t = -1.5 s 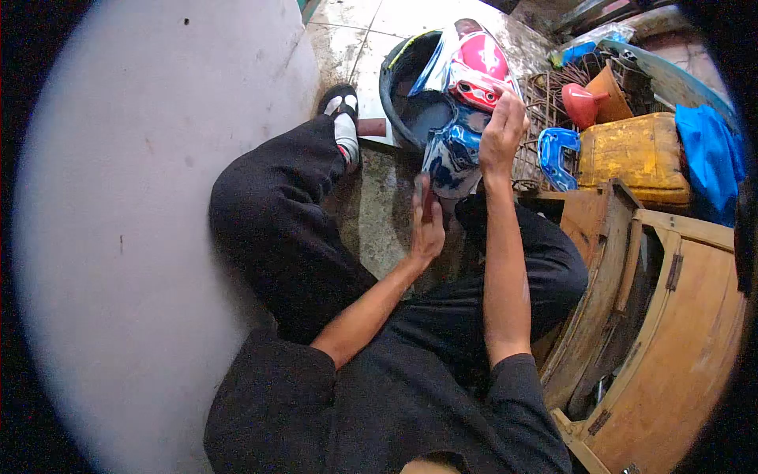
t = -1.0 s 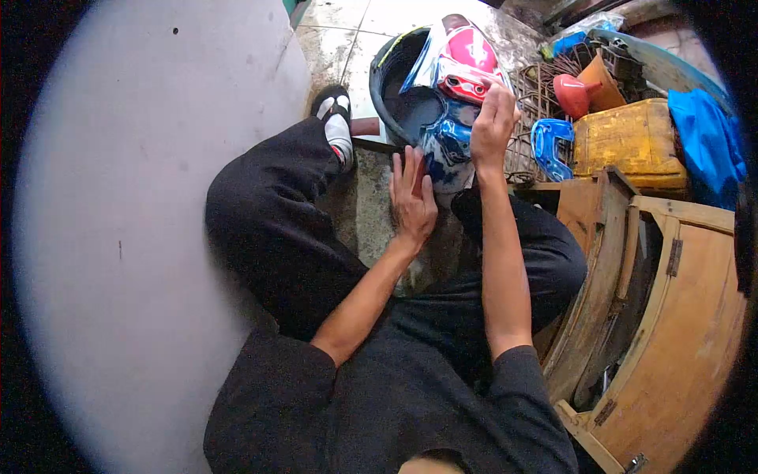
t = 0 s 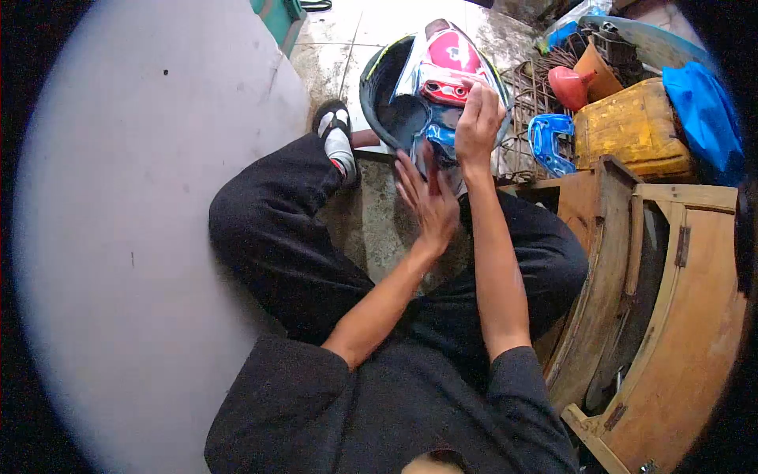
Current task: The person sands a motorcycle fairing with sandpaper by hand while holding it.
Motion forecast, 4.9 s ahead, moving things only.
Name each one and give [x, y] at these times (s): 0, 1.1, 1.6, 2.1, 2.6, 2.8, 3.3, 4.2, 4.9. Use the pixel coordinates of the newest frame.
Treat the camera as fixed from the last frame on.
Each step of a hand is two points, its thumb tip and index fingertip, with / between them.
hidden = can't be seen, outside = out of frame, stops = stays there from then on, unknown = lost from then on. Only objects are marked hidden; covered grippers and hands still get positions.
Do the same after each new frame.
reddish-brown sandpaper: [431, 167] [412, 144] [418, 150] [433, 185] [431, 180] [421, 146] [420, 154] [419, 159] [416, 146]
left hand: [442, 173]/[424, 145] [427, 154]/[407, 129] [428, 157]/[407, 129] [444, 195]/[434, 164] [440, 191]/[429, 160] [431, 153]/[406, 127] [435, 159]/[412, 139] [431, 160]/[412, 134] [424, 151]/[396, 128]

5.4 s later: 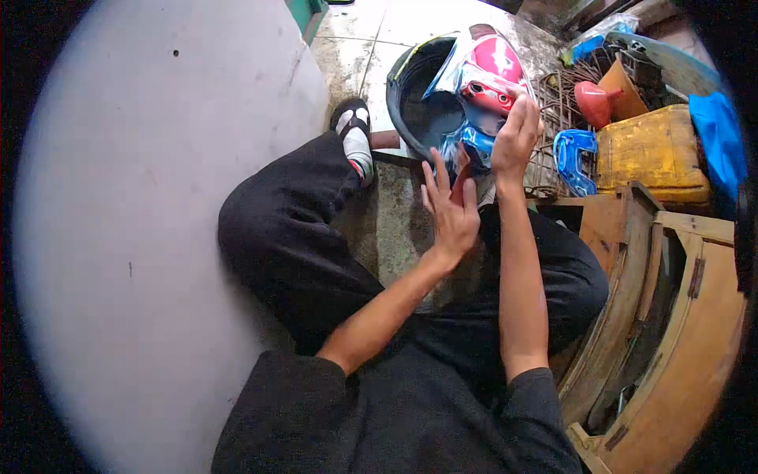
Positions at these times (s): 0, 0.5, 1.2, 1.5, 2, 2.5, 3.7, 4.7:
reddish-brown sandpaper: [461, 173] [457, 147] [460, 165] [458, 161] [457, 147] [457, 139] [458, 136] [441, 159]
left hand: [474, 184]/[459, 153] [467, 153]/[442, 122] [472, 174]/[459, 144] [468, 170]/[453, 139] [466, 154]/[455, 125] [465, 148]/[454, 122] [466, 143]/[452, 115] [453, 158]/[446, 131]

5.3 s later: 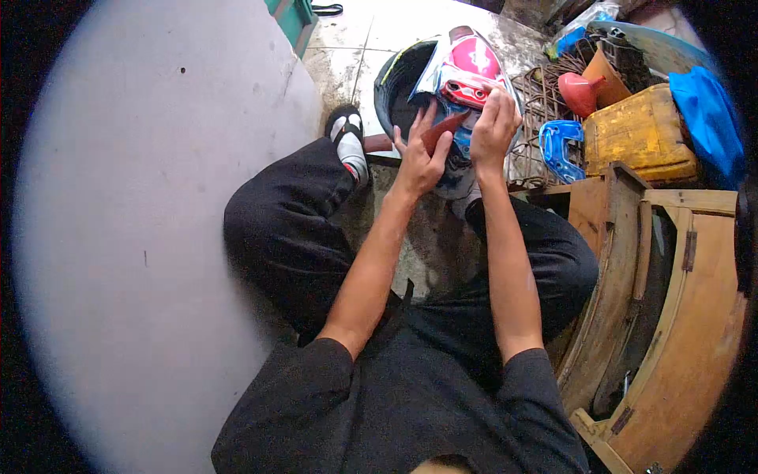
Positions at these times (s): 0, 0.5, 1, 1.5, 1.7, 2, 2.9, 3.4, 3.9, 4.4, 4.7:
reddish-brown sandpaper: [442, 130] [429, 139] [432, 134] [434, 127] [427, 129] [424, 129] [427, 125] [436, 130] [429, 125] [441, 128] [434, 128]
left hand: [450, 138]/[440, 110] [433, 143]/[420, 117] [433, 141]/[424, 119] [431, 131]/[418, 109] [428, 132]/[416, 112] [430, 128]/[419, 109] [429, 122]/[413, 107] [433, 131]/[413, 116] [432, 123]/[427, 112] [445, 130]/[430, 116] [429, 127]/[424, 114]

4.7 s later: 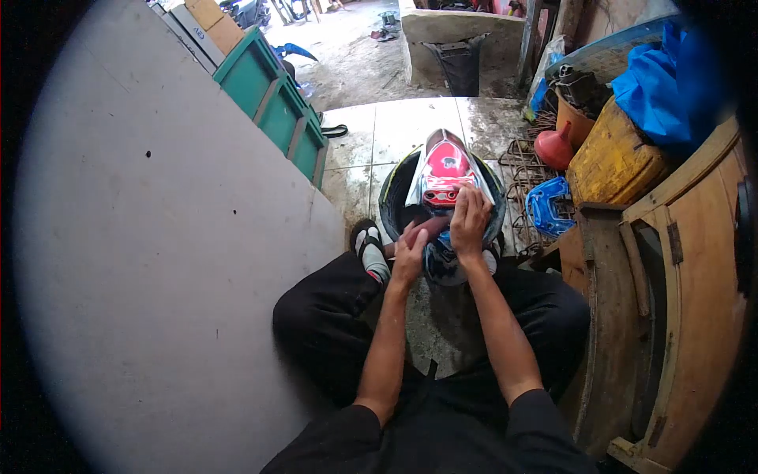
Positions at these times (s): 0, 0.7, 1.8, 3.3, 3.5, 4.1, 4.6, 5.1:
reddish-brown sandpaper: [428, 230] [434, 229] [434, 228] [408, 247] [407, 234] [423, 230] [421, 243] [424, 258]
left hand: [422, 231]/[419, 220] [430, 229]/[424, 221] [435, 230]/[421, 220] [414, 256]/[410, 233] [412, 243]/[406, 221] [437, 247]/[426, 218] [432, 247]/[422, 231] [437, 265]/[423, 245]

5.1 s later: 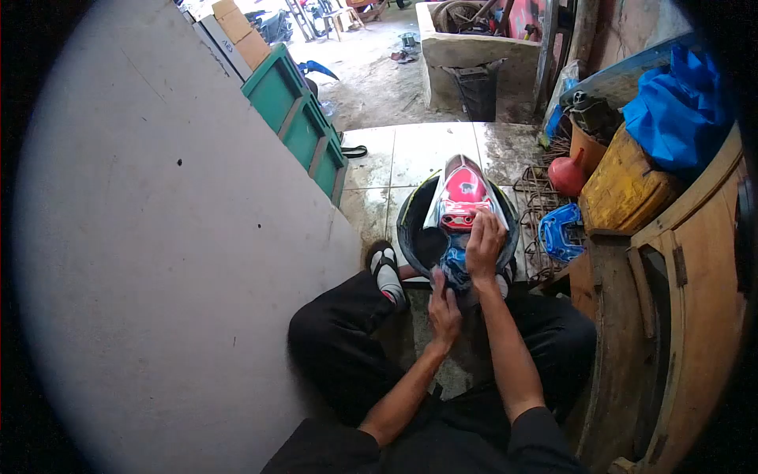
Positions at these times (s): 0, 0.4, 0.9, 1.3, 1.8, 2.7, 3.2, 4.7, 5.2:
reddish-brown sandpaper: [438, 281] [438, 269] [436, 283] [436, 289] [444, 300] [447, 301] [451, 306] [449, 301] [448, 300]
left hand: [451, 288]/[438, 268] [456, 280]/[438, 259] [451, 289]/[438, 271] [449, 299]/[441, 280] [461, 309]/[450, 289] [465, 308]/[452, 288] [466, 314]/[453, 293] [468, 311]/[454, 291] [464, 309]/[451, 287]

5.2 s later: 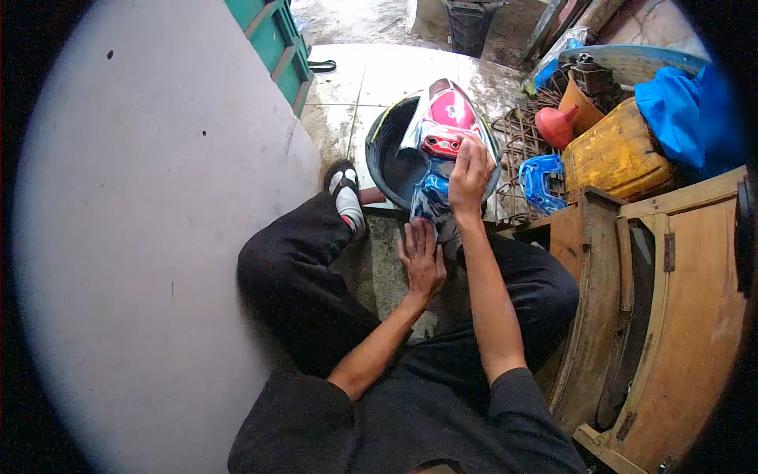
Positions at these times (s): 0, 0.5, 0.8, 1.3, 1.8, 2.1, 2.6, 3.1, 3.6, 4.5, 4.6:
reddish-brown sandpaper: [420, 232] hidden hidden hidden [417, 173] [416, 182] [423, 236] [410, 227] [413, 234] [411, 213] [412, 234]
left hand: [437, 244]/[425, 218] [408, 170]/[406, 176] [408, 174]/[401, 177] [414, 176]/[408, 181] [418, 162]/[413, 166] [425, 185]/[419, 169] [442, 248]/[432, 226] [437, 240]/[418, 217] [433, 244]/[423, 223] [430, 224]/[414, 202] [431, 241]/[420, 219]

